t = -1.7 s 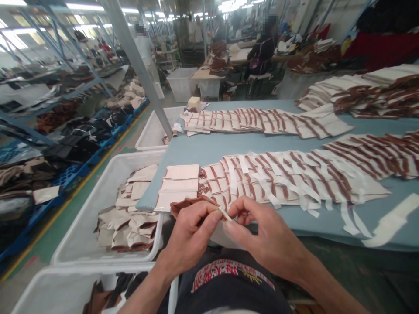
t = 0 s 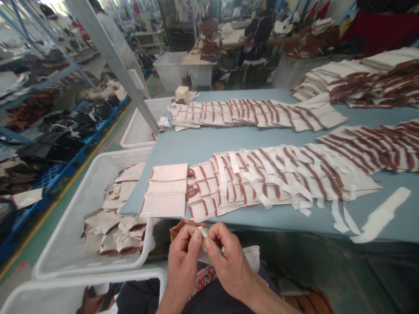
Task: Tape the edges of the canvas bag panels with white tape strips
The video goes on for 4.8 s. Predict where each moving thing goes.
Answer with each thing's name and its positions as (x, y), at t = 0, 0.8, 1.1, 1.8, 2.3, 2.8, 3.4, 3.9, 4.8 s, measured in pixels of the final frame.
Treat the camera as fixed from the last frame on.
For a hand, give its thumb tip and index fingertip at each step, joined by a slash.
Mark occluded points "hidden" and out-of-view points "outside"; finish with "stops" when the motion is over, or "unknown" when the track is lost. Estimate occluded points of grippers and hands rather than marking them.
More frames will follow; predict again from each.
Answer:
cream canvas bag panel with brown lining: (209, 247) (211, 222) (205, 222) (192, 217) (195, 206) (211, 224) (199, 243) (211, 253) (219, 259)
white tape strip: (222, 176) (222, 176) (222, 176) (218, 165) (218, 178) (220, 190) (197, 211) (210, 215) (222, 219)
left hand: (200, 231)/(203, 244) (200, 206)/(201, 221) (194, 211)/(198, 229) (184, 208)/(188, 222) (195, 190)/(194, 207) (211, 195)/(205, 211) (198, 215)/(203, 224) (207, 223)/(206, 245) (218, 228)/(217, 246)
right hand: (206, 237)/(212, 249) (206, 209)/(209, 216) (223, 168)/(226, 170) (212, 165)/(215, 169) (210, 172)/(215, 188) (223, 187)/(220, 196) (205, 221)/(189, 212) (222, 223)/(208, 234) (229, 228)/(219, 220)

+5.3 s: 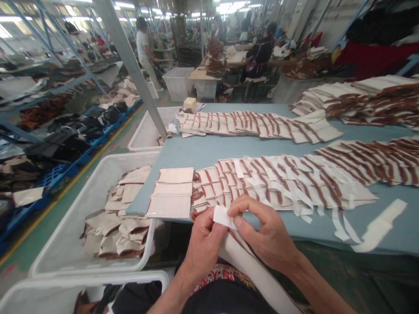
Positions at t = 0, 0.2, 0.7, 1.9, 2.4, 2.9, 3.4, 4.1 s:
cream canvas bag panel with brown lining: (234, 249) (233, 244) (226, 242) (216, 228) (217, 228) (214, 227) (216, 226) (220, 227)
white tape strip: (224, 217) (224, 217) (219, 221) (226, 220) (241, 235) (227, 220) (228, 217) (233, 217)
left hand: (230, 216)/(233, 227) (228, 215)/(231, 229) (230, 217)/(223, 230) (214, 206)/(216, 224) (212, 204)/(217, 227) (216, 202)/(213, 227) (216, 200)/(217, 224) (218, 201)/(218, 221)
right hand: (238, 215)/(232, 219) (231, 213)/(231, 222) (226, 217)/(217, 215) (229, 213)/(232, 226) (241, 221)/(246, 239) (227, 212)/(231, 224) (228, 208)/(233, 221) (229, 208)/(234, 220)

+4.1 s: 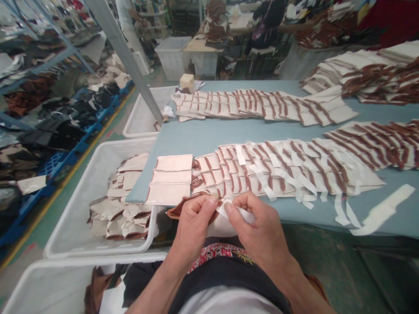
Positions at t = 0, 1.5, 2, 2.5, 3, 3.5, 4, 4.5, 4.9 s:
cream canvas bag panel with brown lining: (219, 223) (224, 222) (219, 221) (220, 233) (214, 234) (221, 225) (225, 220) (227, 217) (229, 215)
white tape strip: (234, 212) (232, 218) (233, 221) (247, 263) (236, 273) (238, 269) (241, 257) (243, 250) (239, 252)
left hand: (217, 196)/(218, 216) (218, 212)/(223, 214) (211, 198)/(213, 200) (222, 219)/(230, 222) (208, 223)/(221, 232) (217, 214)/(219, 221) (211, 205)/(225, 206) (217, 207)/(235, 204) (218, 208)/(237, 205)
right hand: (230, 203)/(235, 215) (224, 198)/(232, 211) (235, 207)/(237, 218) (256, 210)/(246, 184) (223, 218)/(234, 223) (223, 213)/(237, 219) (228, 205)/(245, 210) (234, 207)/(242, 207) (229, 195)/(233, 210)

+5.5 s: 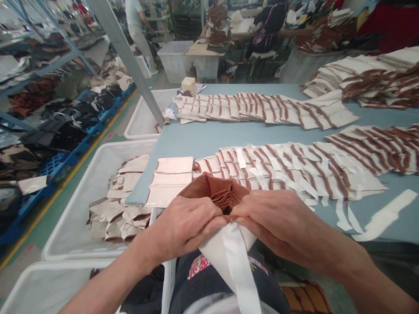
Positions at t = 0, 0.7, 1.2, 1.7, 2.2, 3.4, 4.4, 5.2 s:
cream canvas bag panel with brown lining: (221, 222) (224, 228) (223, 235) (221, 236) (232, 249) (235, 238) (222, 232) (221, 231)
white tape strip: (240, 270) (235, 289) (238, 294) (233, 297) outside (198, 242) hidden hidden
left hand: (224, 221)/(219, 230) (235, 245)/(209, 246) (225, 238)/(218, 250) (235, 270)/(206, 244) (245, 279)/(213, 305) (229, 200)/(230, 210) (225, 221)/(221, 228) (225, 216)/(224, 223)
right hand: (241, 214)/(238, 228) (239, 231)/(244, 251) (241, 230)/(234, 244) (239, 232)/(234, 246) (253, 236)/(255, 229) (243, 198)/(244, 202) (230, 220)/(234, 221) (232, 210)/(231, 216)

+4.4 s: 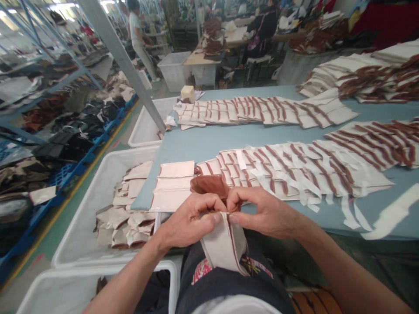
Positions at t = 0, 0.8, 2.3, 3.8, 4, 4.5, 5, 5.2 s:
cream canvas bag panel with brown lining: (221, 229) (220, 228) (231, 232) (222, 230) stops
left hand: (223, 218)/(221, 225) (224, 214)/(223, 221) (225, 236)/(231, 213) (229, 234)/(213, 239) (216, 231)/(210, 235) (238, 244)/(203, 246) (213, 217)/(180, 227) (208, 207)/(193, 217)
right hand: (229, 217)/(233, 218) (231, 208)/(230, 214) (226, 223)/(232, 223) (237, 225)/(236, 237) (240, 231)/(231, 239) (232, 226)/(238, 230) (245, 214)/(245, 214) (244, 215)/(245, 222)

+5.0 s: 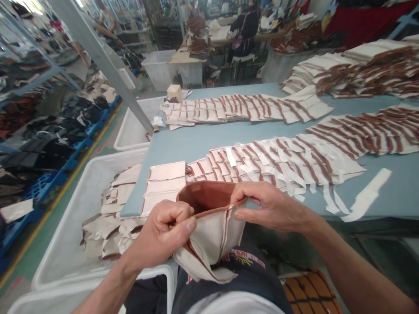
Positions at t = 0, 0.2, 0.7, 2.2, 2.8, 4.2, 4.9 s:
cream canvas bag panel with brown lining: (211, 229) (213, 228) (221, 230) (208, 239) (212, 240) (220, 231) (220, 237)
left hand: (200, 217)/(167, 231) (195, 207)/(182, 218) (203, 210)/(210, 216) (205, 226)/(198, 227) (196, 222)/(193, 233) (201, 211)/(212, 211) (203, 217)/(207, 223)
right hand: (234, 211)/(234, 211) (232, 211)/(233, 219) (216, 206)/(221, 214) (212, 219)/(212, 220) (212, 220)/(211, 221) (219, 214)/(220, 215) (214, 226)/(218, 224)

